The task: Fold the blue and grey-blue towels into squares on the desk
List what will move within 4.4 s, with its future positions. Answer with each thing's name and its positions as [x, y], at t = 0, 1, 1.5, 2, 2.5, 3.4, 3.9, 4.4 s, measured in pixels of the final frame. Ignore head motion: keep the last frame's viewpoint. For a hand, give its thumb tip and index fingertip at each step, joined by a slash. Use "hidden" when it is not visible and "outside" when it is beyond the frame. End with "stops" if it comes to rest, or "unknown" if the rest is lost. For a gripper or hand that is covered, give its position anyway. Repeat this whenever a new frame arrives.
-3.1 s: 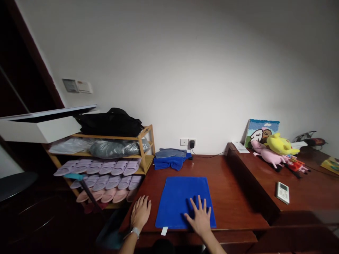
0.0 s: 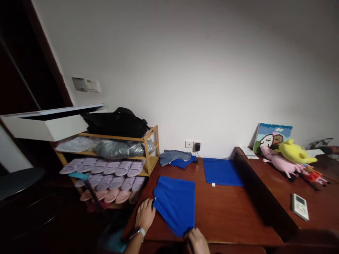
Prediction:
blue towel with white tag: hidden [194, 219] [197, 222] [197, 222] [199, 248] [204, 229] [200, 200] [199, 211]
left hand: [152, 207]/[153, 201] [193, 252]/[189, 238] outside/[195, 250] outside [168, 209]/[166, 212] [142, 176]/[140, 180] [140, 196]/[139, 207] [151, 219]/[142, 223]

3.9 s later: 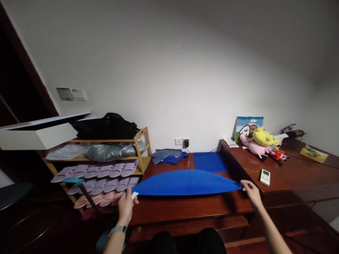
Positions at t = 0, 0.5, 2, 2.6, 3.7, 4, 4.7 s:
blue towel with white tag: [187, 183] [188, 194] [191, 198] [188, 197] [186, 197] [191, 196] [186, 198]
left hand: [134, 185]/[134, 195] [146, 205]/[139, 210] [156, 182]/[156, 177] [155, 182]/[155, 176] [152, 183]/[153, 178] [157, 183]/[156, 177] [156, 183]/[155, 177]
right hand: [242, 182]/[241, 182] [239, 204]/[237, 202] [223, 172]/[224, 172] [223, 173]/[223, 172] [215, 177]/[215, 172] [177, 180]/[177, 174] [217, 178]/[219, 174]

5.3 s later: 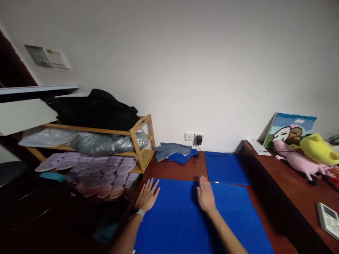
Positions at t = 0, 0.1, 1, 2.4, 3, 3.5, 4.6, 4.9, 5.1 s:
right hand: [198, 187]/[200, 178] [177, 190]/[180, 179] [239, 192]/[239, 186] [234, 191]/[238, 184] [197, 193]/[200, 183] [240, 193]/[241, 185] [240, 194]/[243, 188] [234, 199]/[235, 190] [192, 211]/[195, 197]

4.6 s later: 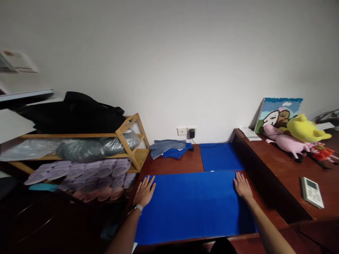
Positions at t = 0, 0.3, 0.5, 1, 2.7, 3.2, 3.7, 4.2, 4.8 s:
left hand: [155, 184]/[154, 176] [151, 190]/[151, 182] [149, 208]/[150, 196] unknown
right hand: [235, 179]/[237, 174] [228, 184]/[230, 176] [189, 201]/[191, 188] [169, 215]/[174, 199] unknown

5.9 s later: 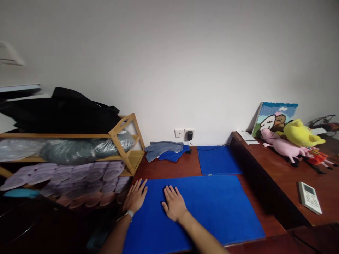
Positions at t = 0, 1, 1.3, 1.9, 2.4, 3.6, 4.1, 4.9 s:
left hand: [146, 188]/[146, 179] [145, 188]/[146, 180] [145, 188]/[145, 180] [144, 187]/[144, 179] [139, 225]/[142, 210] [143, 204]/[143, 196] [145, 196]/[145, 187] [254, 240]/[254, 233]
right hand: [165, 201]/[166, 187] [187, 187]/[188, 177] [191, 189]/[193, 179] [228, 187]/[228, 179] [159, 225]/[165, 207] [184, 202]/[185, 189] [224, 185]/[225, 177] [237, 181]/[234, 176]

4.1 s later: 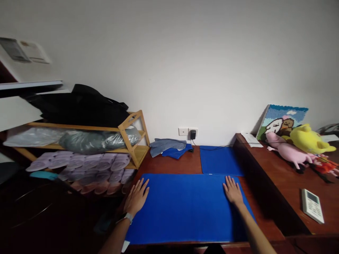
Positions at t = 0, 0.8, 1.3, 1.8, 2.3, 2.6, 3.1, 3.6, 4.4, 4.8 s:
blue towel with white tag: [191, 206] [188, 203] [187, 202] [182, 206] [166, 210] [159, 215] [157, 213] [156, 213] [157, 218] [136, 239]
left hand: [148, 188]/[148, 179] [250, 240]/[250, 233] [250, 231]/[254, 230] [226, 230]/[235, 222] [156, 235]/[157, 234] [123, 240]/[126, 239] [113, 244]/[118, 245] [112, 245]/[117, 246] [118, 234]/[118, 237] [68, 241]/[79, 225]
right hand: [223, 184]/[226, 177] [237, 182]/[235, 176] [238, 181]/[235, 176] [226, 171]/[224, 169] [175, 163]/[171, 162] [151, 170]/[146, 170] [144, 179]/[140, 179] [143, 178]/[138, 179] [151, 182]/[147, 181] [191, 174]/[188, 168]

